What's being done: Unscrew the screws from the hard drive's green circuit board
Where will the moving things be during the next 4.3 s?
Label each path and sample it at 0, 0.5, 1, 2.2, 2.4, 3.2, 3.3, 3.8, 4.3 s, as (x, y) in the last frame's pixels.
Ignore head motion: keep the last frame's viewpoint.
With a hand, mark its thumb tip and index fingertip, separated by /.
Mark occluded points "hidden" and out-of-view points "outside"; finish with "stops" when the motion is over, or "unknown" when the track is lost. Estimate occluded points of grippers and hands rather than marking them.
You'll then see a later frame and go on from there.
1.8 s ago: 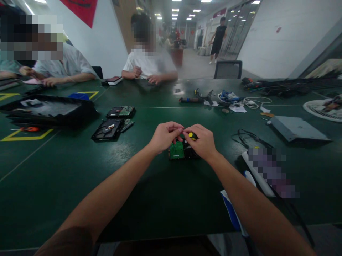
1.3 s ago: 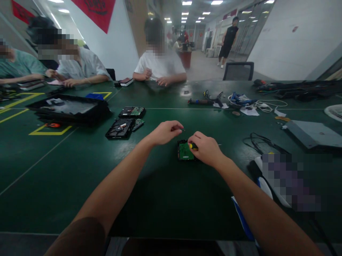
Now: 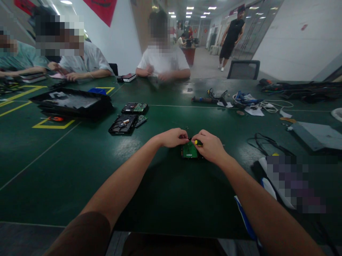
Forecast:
yellow and black screwdriver: (198, 143) (204, 138) (210, 130) (225, 120) (213, 124) (205, 128) (203, 128) (206, 127) (205, 129)
left hand: (188, 141)/(188, 141) (189, 142)/(187, 141) (188, 140)/(188, 139) (197, 163)/(196, 141) stops
right hand: (195, 142)/(193, 140) (200, 137)/(199, 137) (206, 131)/(206, 125) (216, 124)/(231, 109) (207, 130)/(217, 114) (200, 133)/(207, 117) (199, 134)/(206, 118) (206, 132)/(205, 118) (203, 133)/(205, 120)

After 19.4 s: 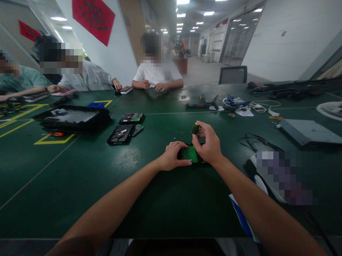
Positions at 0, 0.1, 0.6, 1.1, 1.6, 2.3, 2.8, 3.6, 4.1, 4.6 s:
right hand: (195, 136)/(197, 122) (194, 136)/(197, 122) (194, 136)/(197, 122) (195, 136)/(197, 122) (196, 134)/(198, 122) (196, 130)/(193, 127) (200, 126)/(192, 129) (200, 126)/(193, 132) (201, 125)/(191, 131) (201, 127)/(195, 133)

